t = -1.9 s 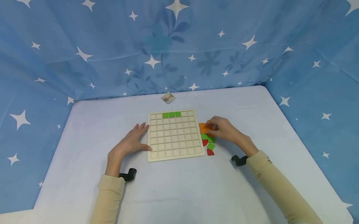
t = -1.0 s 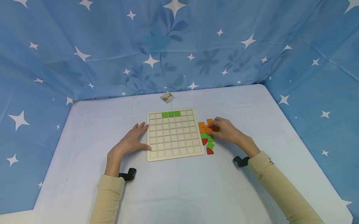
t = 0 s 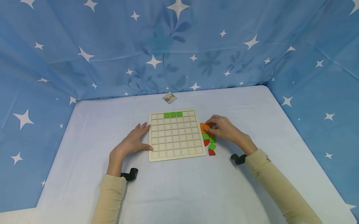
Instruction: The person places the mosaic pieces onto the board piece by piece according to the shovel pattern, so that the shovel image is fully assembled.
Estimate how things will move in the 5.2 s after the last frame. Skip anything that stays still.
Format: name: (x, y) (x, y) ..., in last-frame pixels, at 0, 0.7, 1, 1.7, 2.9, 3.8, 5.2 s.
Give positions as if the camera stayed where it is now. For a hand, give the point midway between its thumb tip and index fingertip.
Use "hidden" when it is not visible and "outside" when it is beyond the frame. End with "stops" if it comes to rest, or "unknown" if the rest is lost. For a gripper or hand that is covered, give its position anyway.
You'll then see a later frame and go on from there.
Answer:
orange square tile: (206, 127) (199, 124) (195, 123) (187, 120) (174, 120) stops
right hand: (208, 128) (201, 125) (197, 124) (188, 121) (175, 121) (175, 121) (191, 124)

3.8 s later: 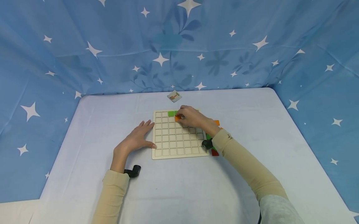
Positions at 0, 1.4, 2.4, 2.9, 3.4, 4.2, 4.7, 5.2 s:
orange square tile: hidden hidden (207, 126) (207, 125) (207, 125) (205, 123) (198, 122) (190, 122)
right hand: (179, 120) (195, 123) (209, 126) (209, 126) (209, 126) (206, 124) (199, 124) (191, 124)

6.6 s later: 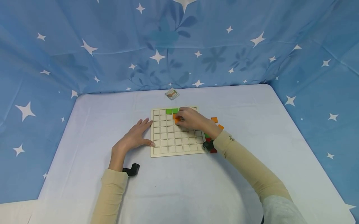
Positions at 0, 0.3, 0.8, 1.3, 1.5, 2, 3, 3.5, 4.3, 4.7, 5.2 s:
right hand: (178, 123) (177, 123) (177, 123) (177, 124) (177, 124) (184, 123) (204, 123) (210, 124) (218, 121) stops

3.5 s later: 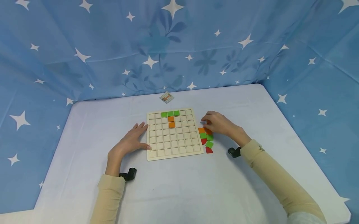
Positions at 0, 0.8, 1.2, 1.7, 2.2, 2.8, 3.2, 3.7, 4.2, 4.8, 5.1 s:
orange square tile: hidden (211, 121) (211, 120) (211, 120) (208, 119) (199, 121) (194, 123) (187, 125) (180, 126) (175, 129) (173, 129)
right hand: (205, 125) (212, 122) (212, 122) (212, 120) (208, 120) (200, 122) (195, 124) (187, 127) (180, 129) (176, 130) (174, 131)

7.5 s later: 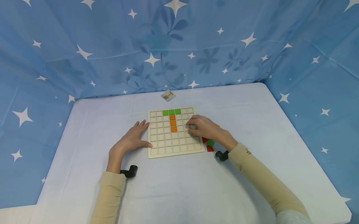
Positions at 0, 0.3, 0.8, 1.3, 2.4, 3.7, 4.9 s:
orange square tile: hidden hidden hidden (202, 129) (202, 128) (204, 128) (191, 129)
right hand: (190, 129) (194, 130) (200, 129) (205, 129) (205, 130) (206, 130) (192, 131)

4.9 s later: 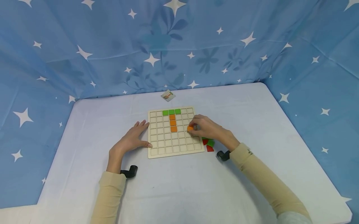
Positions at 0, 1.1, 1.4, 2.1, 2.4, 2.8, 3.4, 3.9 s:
orange square tile: (191, 129) (175, 135) stops
right hand: (192, 131) (177, 137) (176, 136) (175, 137) (176, 137) (180, 133) (193, 128) (206, 125)

